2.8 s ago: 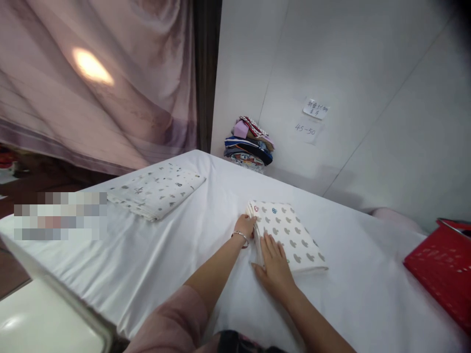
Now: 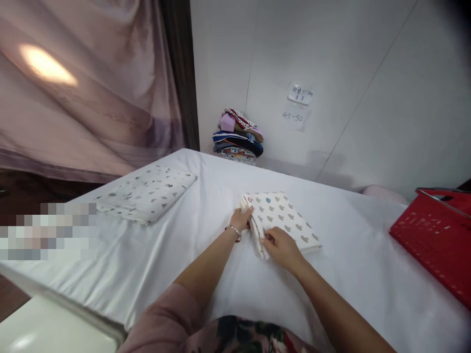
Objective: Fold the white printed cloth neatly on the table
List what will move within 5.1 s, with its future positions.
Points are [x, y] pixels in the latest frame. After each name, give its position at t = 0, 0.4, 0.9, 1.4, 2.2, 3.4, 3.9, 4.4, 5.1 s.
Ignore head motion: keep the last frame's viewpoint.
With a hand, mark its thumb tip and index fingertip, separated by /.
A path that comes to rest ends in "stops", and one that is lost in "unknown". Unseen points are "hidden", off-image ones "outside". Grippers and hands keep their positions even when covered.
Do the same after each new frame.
cream mushroom-print cloth: [278, 222] [280, 221] [275, 222] [268, 219] [257, 225] [280, 223] stops
left hand: [252, 207]/[241, 208] [259, 224]/[247, 220] [258, 224]/[245, 218] [248, 210]/[237, 201] [236, 207]/[230, 201] [242, 203]/[242, 204] [249, 230]/[251, 231] [253, 230]/[252, 234] [253, 229]/[255, 232]
right hand: [264, 239]/[264, 239] [265, 239]/[264, 241] [286, 227]/[282, 227] [297, 234]/[297, 228] [290, 223]/[292, 213] [276, 227]/[272, 229] [262, 236]/[261, 236] [266, 233]/[263, 233] [262, 234]/[262, 233]

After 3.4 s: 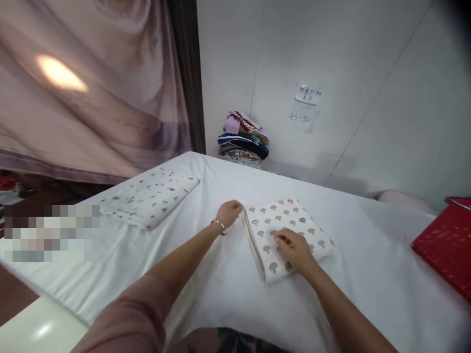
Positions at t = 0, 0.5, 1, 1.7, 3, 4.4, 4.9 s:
left hand: [243, 209]/[243, 210] [250, 239]/[252, 239] [255, 239]/[254, 243] stops
right hand: [279, 237]/[275, 239] [264, 247]/[263, 246] [268, 243]/[265, 244] [264, 244]/[264, 243] [265, 242]/[265, 242] [268, 241]/[267, 243] [268, 240]/[268, 244]

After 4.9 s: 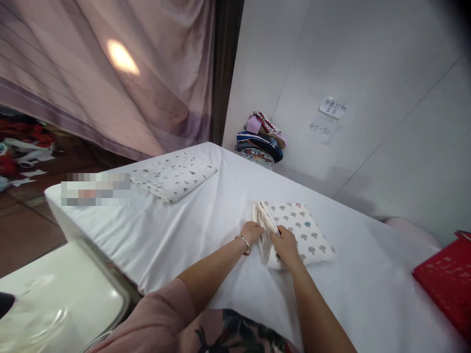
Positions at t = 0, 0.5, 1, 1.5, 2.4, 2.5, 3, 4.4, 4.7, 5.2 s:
right hand: [275, 234]/[274, 237] [273, 233]/[273, 236] [272, 232]/[271, 236] [269, 231]/[269, 233] [269, 233]/[268, 236] [271, 233]/[269, 236] [274, 234]/[270, 234] [261, 235]/[268, 231] [267, 234]/[269, 231] [271, 233]/[271, 234]

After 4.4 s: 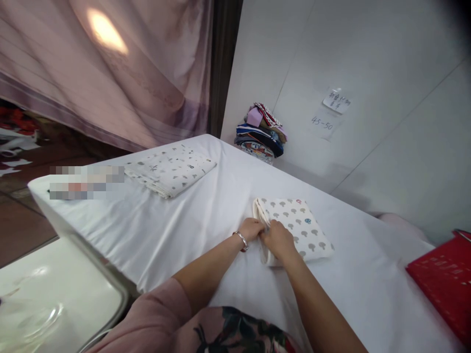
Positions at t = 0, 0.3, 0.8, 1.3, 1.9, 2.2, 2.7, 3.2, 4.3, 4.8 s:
right hand: [263, 232]/[270, 228] [268, 231]/[271, 228] [273, 230]/[273, 231] [270, 231]/[271, 230] [274, 230]/[267, 233] [272, 228]/[266, 228] [279, 220]/[274, 214] [271, 215]/[268, 208] [267, 207]/[267, 199] [271, 205]/[272, 196]

